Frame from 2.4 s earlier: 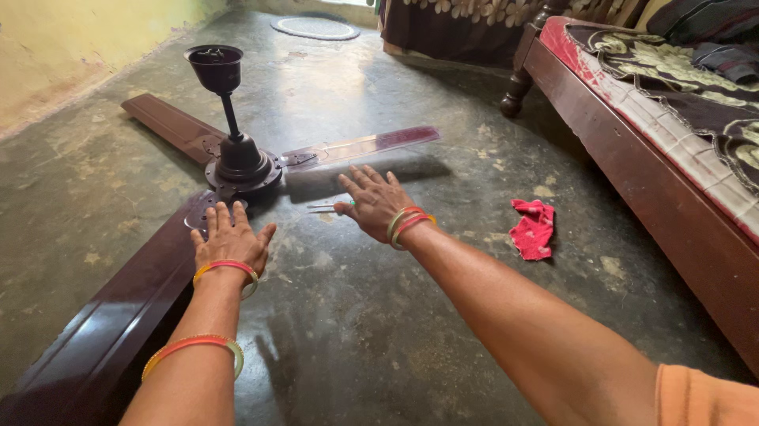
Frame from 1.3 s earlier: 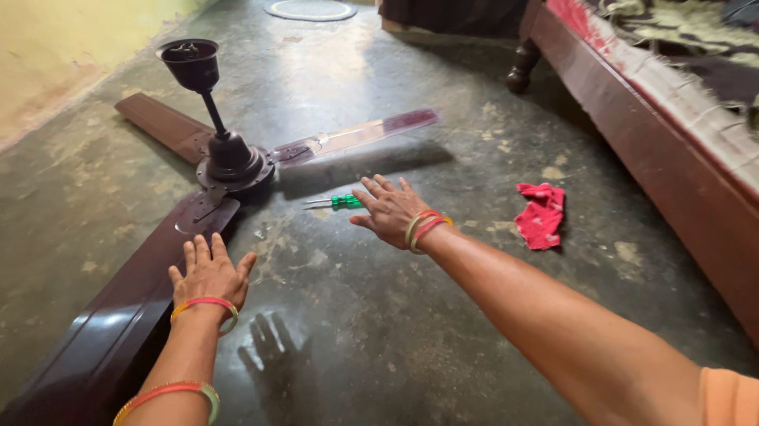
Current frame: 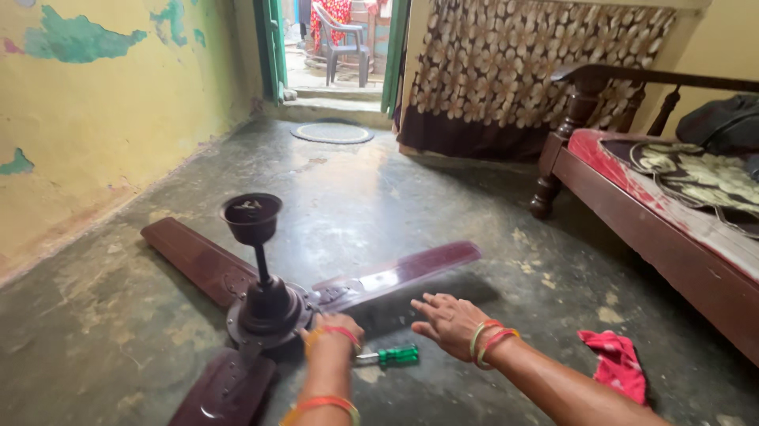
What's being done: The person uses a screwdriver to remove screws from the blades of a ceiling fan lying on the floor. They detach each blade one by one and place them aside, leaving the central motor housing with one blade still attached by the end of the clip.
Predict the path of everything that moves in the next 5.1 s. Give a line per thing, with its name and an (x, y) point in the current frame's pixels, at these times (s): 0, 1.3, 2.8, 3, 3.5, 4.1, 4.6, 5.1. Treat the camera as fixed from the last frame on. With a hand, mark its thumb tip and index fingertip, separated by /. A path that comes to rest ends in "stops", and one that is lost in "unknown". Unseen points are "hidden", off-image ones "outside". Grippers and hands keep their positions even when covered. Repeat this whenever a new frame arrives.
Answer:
maroon three-blade ceiling fan: (269, 310) (275, 299) (290, 329) (294, 330) (288, 332) (286, 332) (284, 333) (294, 334)
green-handled screwdriver: (385, 356) (365, 349) (376, 378) (376, 368) (353, 327) (338, 317) (332, 319) hidden
left hand: (353, 338)/(343, 326) (269, 295)/(232, 275) (282, 291)/(269, 310) (283, 294)/(274, 304) (288, 320)/(268, 286) (287, 317)/(271, 302) (287, 320)/(270, 301) (301, 322)/(275, 307)
right hand: (414, 326)/(416, 300) (379, 355)/(366, 333) (366, 380)/(368, 386) (381, 371)/(369, 368) (356, 318)/(353, 316) (342, 314)/(340, 310) (339, 312)/(333, 314) (344, 316)/(347, 317)

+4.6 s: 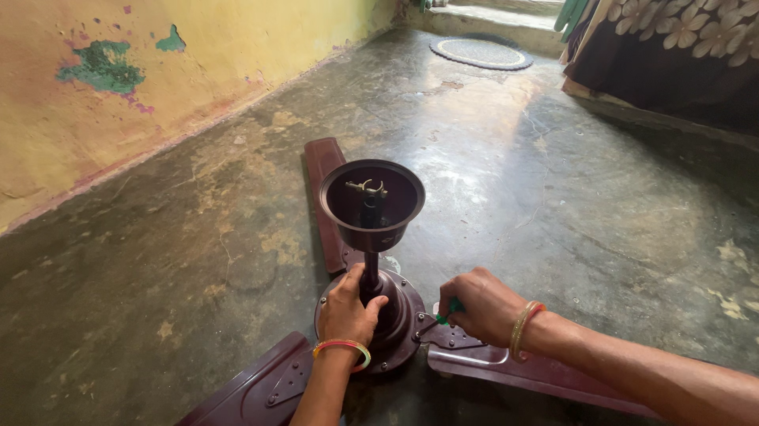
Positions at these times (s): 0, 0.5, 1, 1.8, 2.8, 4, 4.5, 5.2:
green-handled screwdriver: (441, 318) hidden hidden hidden hidden (436, 335) hidden hidden
left hand: (384, 300)/(369, 270) (400, 306)/(374, 276) (399, 308)/(375, 281) (395, 310)/(373, 277) (401, 305)/(376, 271) (396, 309)/(374, 281) stops
right hand: (453, 316)/(444, 315) (459, 324)/(462, 325) (432, 328)/(443, 329) (439, 320)/(448, 321) (450, 311)/(452, 313) (442, 311)/(443, 317) (436, 310)/(435, 309) (439, 301)/(427, 285)

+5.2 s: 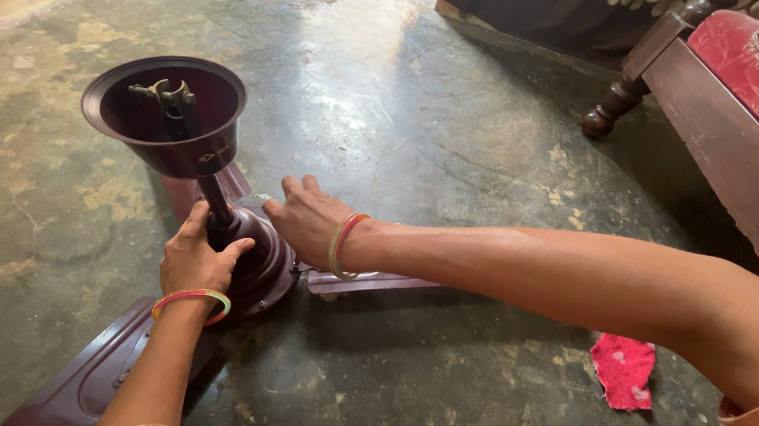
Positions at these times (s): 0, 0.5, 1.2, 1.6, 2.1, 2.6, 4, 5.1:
right hand: (299, 225)/(285, 210) (285, 242)/(264, 229) (296, 237)/(293, 230) (301, 229)/(300, 226) (300, 234)/(300, 236) (288, 235)/(273, 227) (274, 245)/(258, 235) (297, 236)/(295, 239)

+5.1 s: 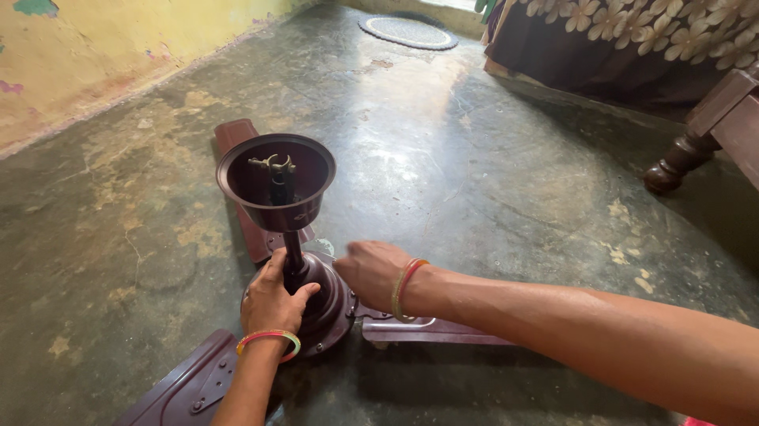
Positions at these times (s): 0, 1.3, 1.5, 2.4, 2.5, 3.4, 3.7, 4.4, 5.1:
maroon three-blade ceiling fan: (304, 302) (296, 292) (296, 292) (296, 292) (296, 292) (296, 292) (296, 292) (280, 309) (287, 302)
green-handled screwdriver: (356, 303) outside outside outside hidden hidden hidden (389, 295) (376, 282)
small metal screw: (351, 316) hidden hidden (481, 259) (509, 257) (527, 269) (532, 273) stops
left hand: (316, 286)/(292, 259) (286, 321)/(310, 321) (293, 319)/(318, 319) (397, 263)/(431, 274) (420, 253)/(455, 268) (408, 251)/(446, 262) (329, 277)/(371, 280) (301, 246)/(268, 212) (285, 254)/(275, 242)
right hand: (363, 285)/(361, 288) (348, 321)/(355, 315) (353, 312)/(357, 309) (489, 257)/(488, 253) (516, 255)/(515, 249) (513, 255)/(515, 247) (439, 329)/(444, 323) (386, 299)/(388, 286) (372, 271)/(370, 273)

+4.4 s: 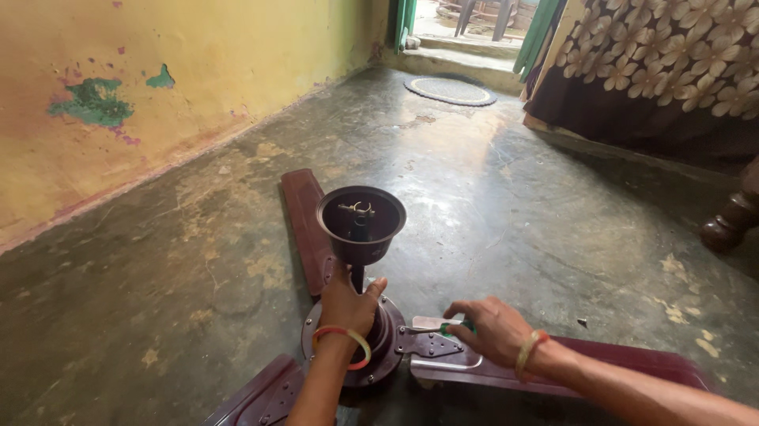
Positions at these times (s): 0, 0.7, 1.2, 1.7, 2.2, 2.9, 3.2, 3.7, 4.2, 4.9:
green-handled screwdriver: (445, 329) (432, 315) (407, 324) (415, 308) (403, 307) (409, 306) (406, 305) (409, 304) (413, 303) (423, 300)
left hand: (382, 277)/(356, 248) (365, 283)/(356, 272) (364, 292)/(360, 276) (373, 299)/(351, 272) (375, 317)/(362, 288) (375, 316)/(362, 291) (374, 314)/(361, 289) (374, 315)/(362, 291) (373, 315)/(362, 291) (376, 323)/(365, 288)
right hand: (449, 328)/(449, 317) (435, 303)/(432, 305) (414, 311)/(418, 313) (413, 307)/(412, 293) (419, 292)/(417, 292) (423, 282)/(428, 291) (405, 289)/(415, 289) (422, 284)/(432, 292) (415, 290)/(434, 296) (435, 290)/(434, 295)

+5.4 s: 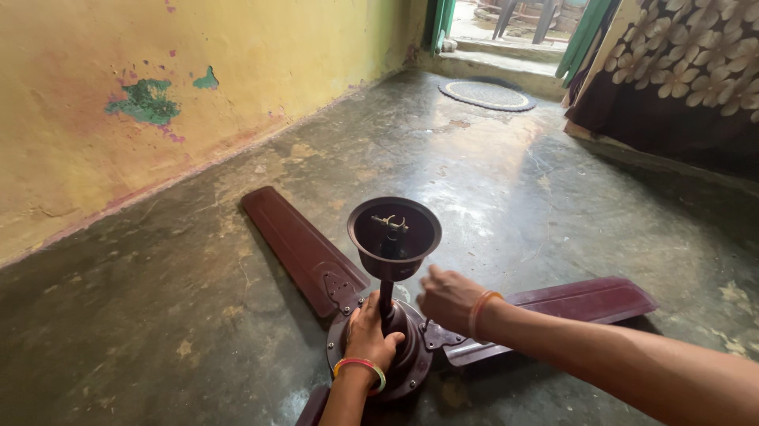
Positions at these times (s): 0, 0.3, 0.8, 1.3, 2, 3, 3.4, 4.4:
green-handled screwdriver: (427, 322) (443, 312) (443, 310) (443, 308) (442, 302) (442, 308) (436, 314) (437, 315)
right hand: (432, 308)/(439, 301) (455, 301)/(461, 304) (424, 311)/(430, 308) (448, 302)/(462, 299) (443, 295)/(460, 297) (445, 302)/(462, 301) (443, 301)/(453, 300) (447, 295)/(453, 303)

